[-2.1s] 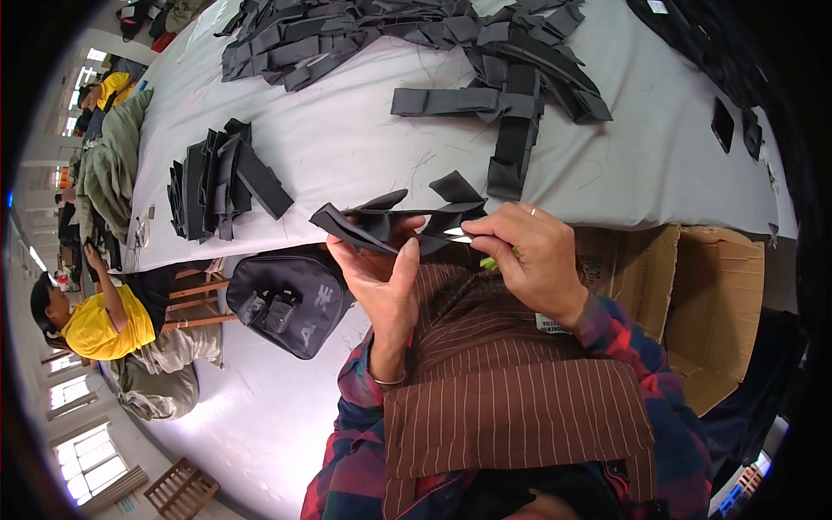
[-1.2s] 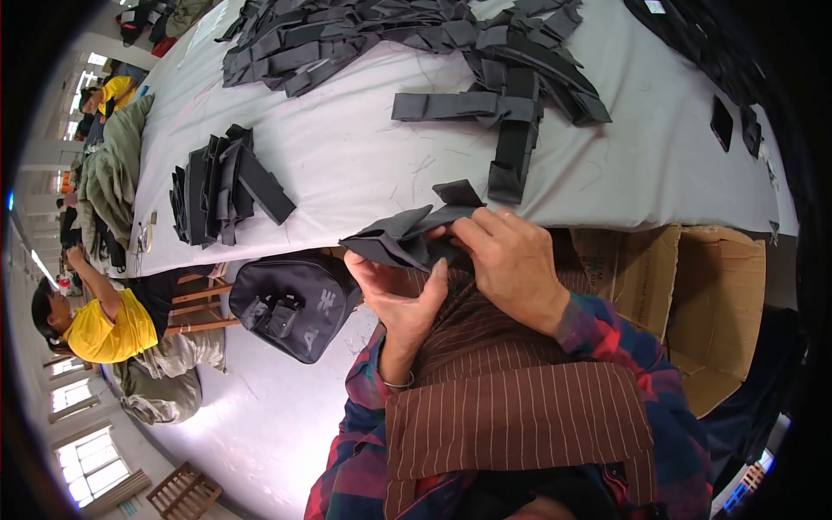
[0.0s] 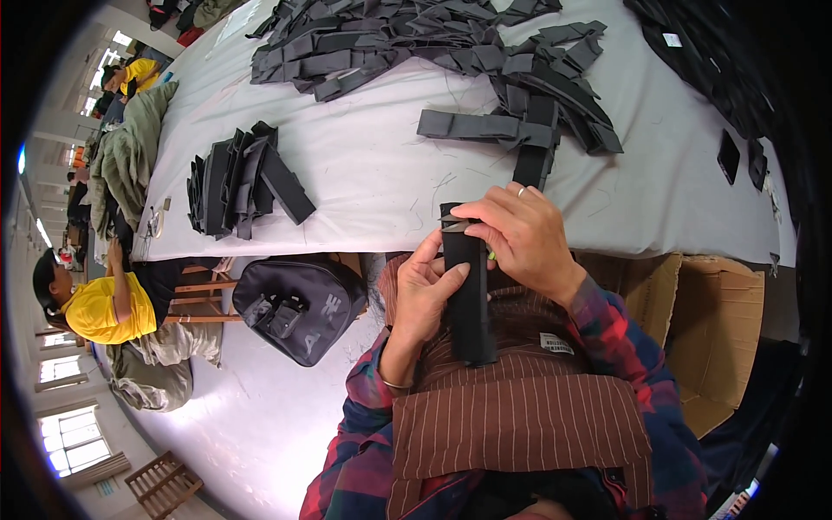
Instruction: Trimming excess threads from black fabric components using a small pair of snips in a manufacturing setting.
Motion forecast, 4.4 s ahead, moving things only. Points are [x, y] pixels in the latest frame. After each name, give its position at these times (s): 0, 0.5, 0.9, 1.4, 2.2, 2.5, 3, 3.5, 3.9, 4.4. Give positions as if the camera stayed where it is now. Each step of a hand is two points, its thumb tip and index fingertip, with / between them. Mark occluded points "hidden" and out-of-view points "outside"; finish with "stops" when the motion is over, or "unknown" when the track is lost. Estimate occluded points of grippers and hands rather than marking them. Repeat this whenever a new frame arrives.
small thread snips with green cord: [473, 227] [481, 214] [481, 217] [481, 222] [503, 265] [490, 298] [478, 296] [496, 297] [495, 298] [486, 299]
black and gray fabric strap: [467, 283] [461, 287] [463, 295] [463, 298] [464, 314] [461, 314] [466, 316] [452, 319] stops
left hand: [466, 266]/[458, 223] [465, 273]/[455, 220] [467, 277]/[457, 224] [468, 277]/[456, 227] [447, 299]/[464, 290] [466, 312]/[456, 259] [471, 319]/[468, 263] [457, 304]/[452, 290] [460, 309]/[455, 278] [462, 309]/[457, 275]
right hand: [475, 222]/[465, 210] [487, 215]/[481, 205] [485, 220]/[480, 211] [487, 226]/[481, 215] [499, 270]/[492, 256] [491, 302]/[488, 287] [484, 293]/[479, 285] [499, 301]/[495, 290] stops

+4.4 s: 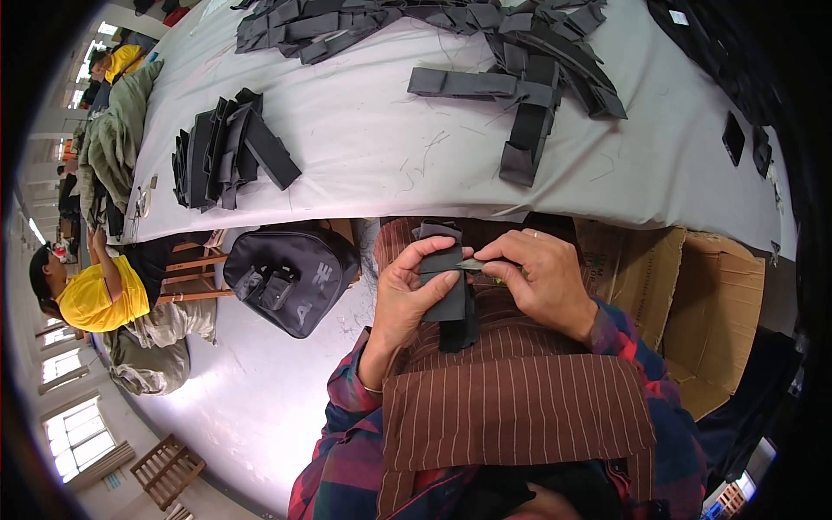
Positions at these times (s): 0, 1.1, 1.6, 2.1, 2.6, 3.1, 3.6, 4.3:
small thread snips with green cord: [482, 265] [479, 251] [501, 215] [506, 237] [483, 240] [489, 222] [480, 238] [502, 209]
black and gray fabric strap: [447, 286] [454, 243] [455, 253] [418, 212] [423, 210] [425, 211] [425, 210] [432, 215]
left hand: [456, 276]/[451, 240] [437, 224]/[453, 217] [441, 235]/[449, 226] [443, 236]/[408, 239] [448, 235]/[422, 238] [448, 234]/[422, 237] [454, 233]/[421, 233] [457, 235]/[426, 234]
right hand: [493, 269]/[490, 257] [484, 242]/[468, 235] [495, 219]/[489, 207] [497, 245]/[499, 226] [481, 247]/[488, 231] [488, 227]/[494, 210] [478, 246]/[481, 230] [478, 232]/[474, 202]

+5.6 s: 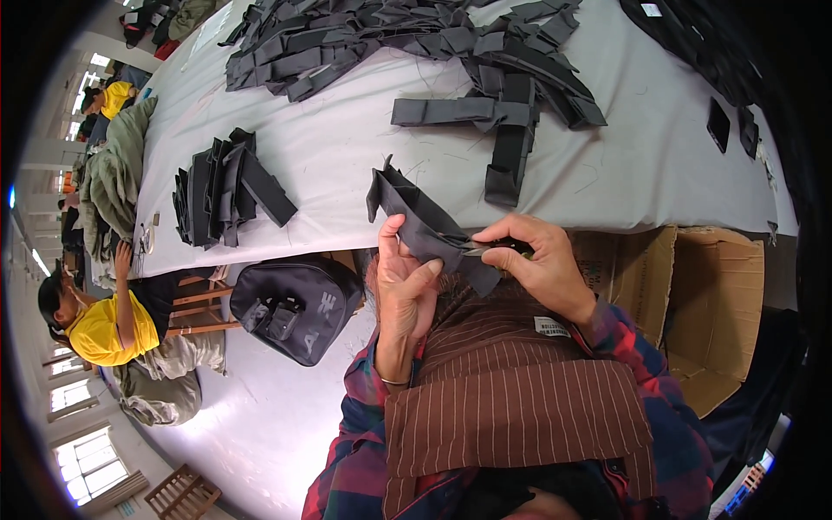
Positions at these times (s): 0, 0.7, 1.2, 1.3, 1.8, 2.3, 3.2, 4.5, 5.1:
small thread snips with green cord: [498, 246] [495, 248] [485, 233] [481, 236] [486, 256] [473, 281] [475, 219] [456, 258] [484, 221]
black and gray fabric strap: [430, 229] [431, 231] [435, 238] [436, 240] [437, 234] [439, 231] [444, 236] [451, 240] [427, 242]
left hand: [440, 268]/[399, 211] [440, 269]/[401, 213] [443, 273]/[411, 215] [445, 272]/[422, 222] [461, 267]/[441, 220] [447, 268]/[432, 227] [455, 267]/[416, 221] [460, 270]/[443, 232] [428, 259]/[417, 233]
right hand: [485, 259]/[484, 240] [484, 259]/[483, 246] [481, 242]/[483, 226] [481, 243]/[481, 227] [471, 266]/[465, 253] [483, 276]/[457, 270] [477, 224]/[475, 213] [465, 263]/[461, 248] [479, 229]/[476, 218]

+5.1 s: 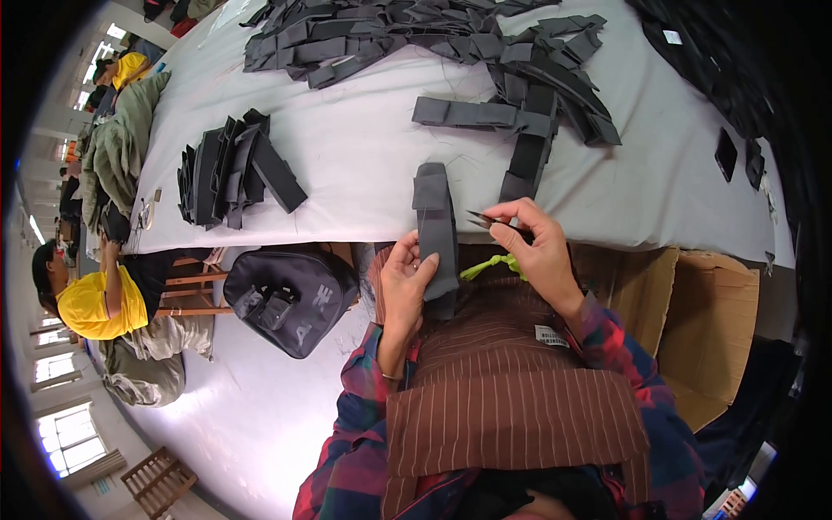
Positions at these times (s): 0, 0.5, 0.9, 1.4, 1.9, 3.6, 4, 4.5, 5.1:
small thread snips with green cord: [498, 224] [485, 247] [474, 220] [482, 235] [492, 236] [482, 214] [482, 215] hidden hidden
black and gray fabric strap: [437, 239] [454, 225] [457, 222] [454, 227] [451, 237] hidden [440, 195] stops
left hand: [437, 256]/[427, 230] [449, 264]/[447, 241] [464, 265]/[467, 242] [448, 244]/[428, 197] [458, 238]/[444, 220] unknown
right hand: [492, 230]/[490, 220] [456, 252]/[472, 222] [462, 239]/[474, 198] [474, 245]/[464, 207] [473, 243]/[462, 211] [492, 217]/[491, 209] [497, 218]/[491, 210] [482, 220]/[482, 216] [476, 219]/[479, 218]

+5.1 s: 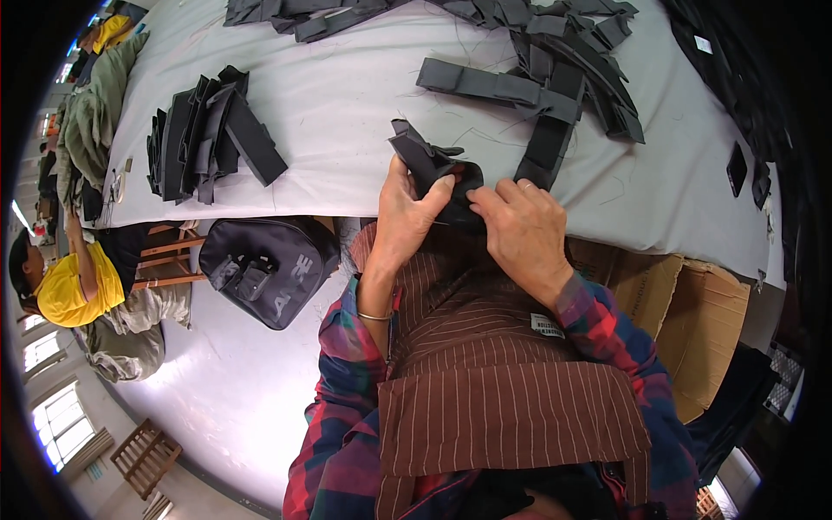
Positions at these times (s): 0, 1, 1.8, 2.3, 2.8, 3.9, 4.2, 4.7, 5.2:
small thread snips with green cord: hidden [488, 204] [517, 212] [517, 213] [552, 199] [522, 93] [485, 84] [495, 111] [489, 124]
black and gray fabric strap: [439, 174] [434, 178] [416, 210] [186, 84] [233, 94] hidden hidden hidden hidden
black and gray fabric strap: [499, 87] [499, 87] [499, 87] [499, 87] [499, 87] [442, 49] [447, 51] [433, 62] [434, 75]
black and gray fabric strap: [550, 134] [550, 134] [550, 134] [550, 134] [550, 134] [494, 115] [479, 123] [482, 132] [488, 142]
left hand: [451, 176]/[436, 151] [442, 184]/[428, 151] [439, 204]/[414, 175] [211, 96]/[166, 78] [253, 85]/[242, 64] [445, 72]/[453, 70] [451, 76]/[455, 78] [432, 92]/[432, 90] [436, 104]/[437, 101]
right hand: [480, 206]/[484, 205] [493, 219]/[461, 208] [514, 225]/[500, 202] [518, 223]/[505, 205] [544, 204]/[537, 184] [521, 103]/[526, 83] [495, 90]/[490, 78] [500, 113]/[498, 103] [495, 128]/[497, 118]

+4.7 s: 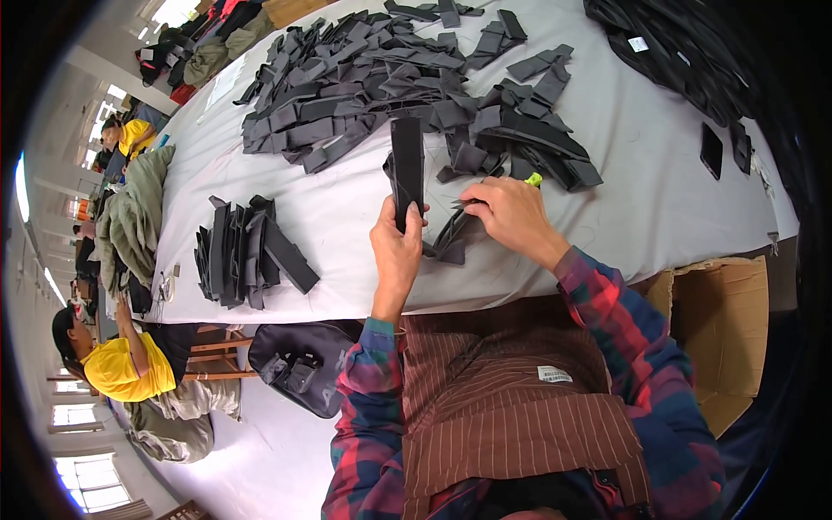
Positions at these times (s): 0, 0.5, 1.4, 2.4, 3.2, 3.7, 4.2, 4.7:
small thread snips with green cord: [467, 204] [465, 217] [450, 267] [467, 245] [469, 244] [451, 258] [462, 239] [456, 235]
black and gray fabric strap: [408, 179] [410, 190] [403, 252] [427, 277] [433, 289] [444, 295] stops
black and gray fabric strap: [458, 226] [463, 234] [484, 213] stops
left hand: [414, 203]/[415, 200] [418, 213]/[421, 208] [377, 254]/[417, 248] [404, 286]/[435, 263] [412, 299]/[441, 278] [426, 303]/[450, 284] [438, 314]/[450, 288] [442, 320]/[442, 289]
right hand: [471, 206]/[468, 197] [470, 219]/[470, 209] [451, 270]/[443, 256] [465, 251]/[467, 237] [465, 248]/[469, 239] [452, 262]/[453, 250] [459, 245]/[463, 233] [455, 238]/[459, 227]

